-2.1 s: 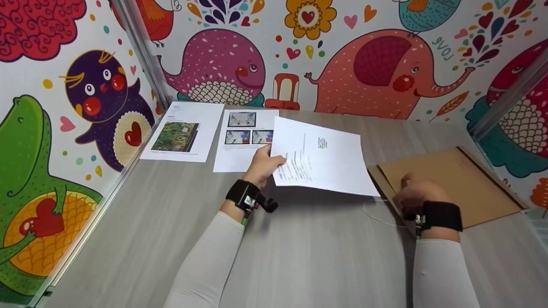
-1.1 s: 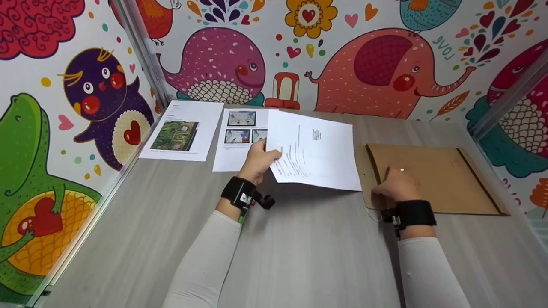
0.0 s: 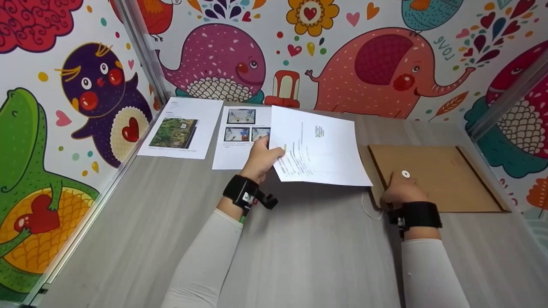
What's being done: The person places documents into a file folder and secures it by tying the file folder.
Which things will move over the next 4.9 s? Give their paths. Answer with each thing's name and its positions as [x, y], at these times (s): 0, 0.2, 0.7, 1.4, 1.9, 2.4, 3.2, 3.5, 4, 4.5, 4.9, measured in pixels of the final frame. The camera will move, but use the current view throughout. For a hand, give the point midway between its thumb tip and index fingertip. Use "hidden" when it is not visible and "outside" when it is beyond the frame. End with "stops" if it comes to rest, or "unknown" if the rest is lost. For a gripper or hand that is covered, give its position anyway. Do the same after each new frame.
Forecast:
white sheet with printed text: [318, 148] [319, 148] [323, 151] [327, 152] [328, 158] [327, 154] [330, 156] [333, 158] [329, 167] [318, 175] [318, 174]
brown string-tie file folder: [434, 177] [437, 175] [437, 172] [431, 166] [422, 165] [422, 163] [417, 161] [408, 161] [384, 164] [370, 168] [368, 169]
left hand: [282, 149] [284, 150] [287, 151] [291, 154] [295, 159] [294, 158] [300, 158] [303, 162] [311, 170] [313, 176] [309, 178]
right hand: [387, 195] [390, 188] [400, 181] [398, 168] [388, 170] [389, 168] [385, 164] [378, 167] [355, 168] [343, 171] [340, 176]

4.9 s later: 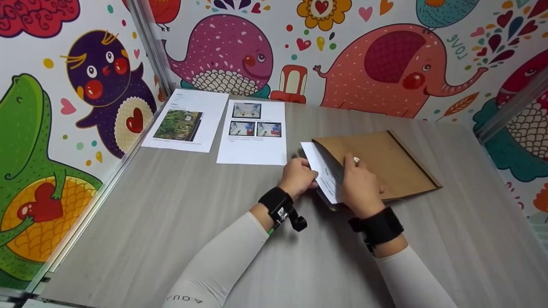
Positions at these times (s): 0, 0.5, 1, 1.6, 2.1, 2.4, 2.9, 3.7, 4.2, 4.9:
brown string-tie file folder: [376, 168] [359, 171] [390, 166] stops
left hand: [315, 175] [315, 176] [311, 169] [276, 149] [243, 144] [233, 143] [227, 147] [226, 152] [232, 154] [236, 158]
right hand: [347, 174] [332, 180] [361, 175] [346, 178] [342, 177] [335, 174] [302, 161] [289, 159] [281, 162] [280, 164]

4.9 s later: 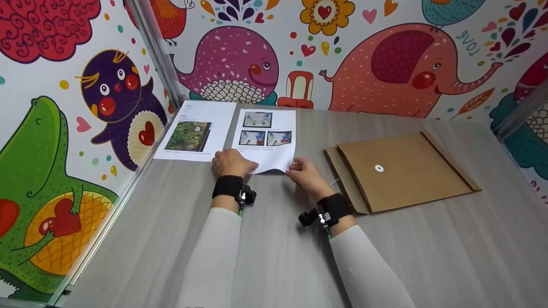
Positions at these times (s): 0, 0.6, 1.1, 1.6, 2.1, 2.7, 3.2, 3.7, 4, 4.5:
white sheet with three photos: [265, 139] [282, 145] [290, 145] [302, 140] [314, 171] [325, 180] [325, 181] [304, 155] [294, 147] [298, 150]
left hand: [246, 166] [262, 173] [265, 165] [259, 139] [268, 134] [281, 154] [288, 160] [266, 150] [260, 143] [267, 146]
right hand: [290, 171] [290, 167] [312, 165] [335, 158] [357, 173] [370, 180] [369, 178] [380, 160] [373, 171] [371, 183]

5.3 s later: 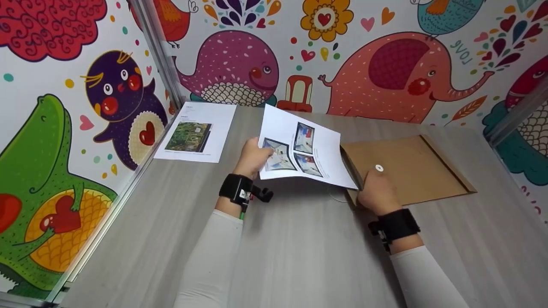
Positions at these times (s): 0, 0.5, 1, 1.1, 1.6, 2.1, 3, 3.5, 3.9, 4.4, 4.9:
white sheet with three photos: [303, 151] [312, 155] [313, 161] [314, 161] [325, 162] [329, 160] [327, 156] [330, 156] [335, 160] [338, 165] [334, 158]
brown string-tie file folder: [403, 170] [412, 169] [414, 169] stops
left hand: [272, 149] [281, 155] [279, 156] [280, 157] [290, 160] [294, 160] [291, 154] [292, 156] [297, 159] [305, 162] [298, 154]
right hand: [367, 190] [377, 187] [382, 181] [384, 181] [388, 179] [394, 174] [396, 178] [395, 184] [394, 178] stops

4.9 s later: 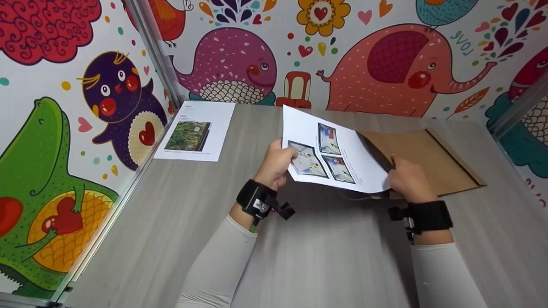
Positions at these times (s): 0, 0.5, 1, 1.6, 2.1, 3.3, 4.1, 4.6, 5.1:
white sheet with three photos: [332, 154] [337, 155] [332, 153] [334, 151] [341, 157] [331, 150] [344, 161] [340, 173] [336, 177]
brown string-tie file folder: [417, 161] [418, 161] [417, 161] [418, 161] [418, 161] [414, 161] [406, 161] [390, 167] [391, 167]
left hand: [296, 151] [301, 149] [299, 146] [298, 146] [307, 152] [296, 143] [314, 159] [318, 171] [319, 179]
right hand: [394, 172] [395, 170] [394, 170] [396, 169] [395, 168] [396, 166] [386, 165] [365, 173] [358, 187]

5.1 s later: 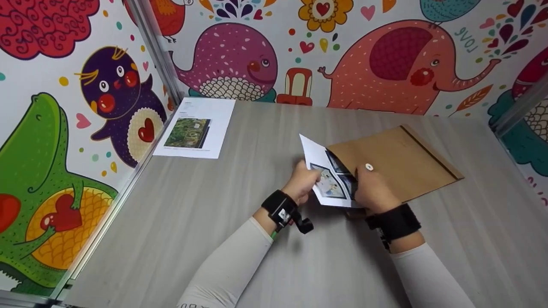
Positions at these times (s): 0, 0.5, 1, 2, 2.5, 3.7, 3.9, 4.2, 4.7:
white sheet with three photos: [337, 175] [339, 175] [345, 168] [340, 172] [326, 172] hidden hidden hidden hidden
brown string-tie file folder: [393, 165] [395, 164] [395, 159] [382, 163] [368, 170] [377, 170] stops
left hand: [320, 177] [323, 181] [327, 179] [326, 178] [325, 182] [298, 156] [287, 151] [254, 146] [208, 150]
right hand: [360, 186] [367, 181] [372, 163] [365, 162] [346, 173] [335, 191] [330, 191] [320, 194] [289, 191]

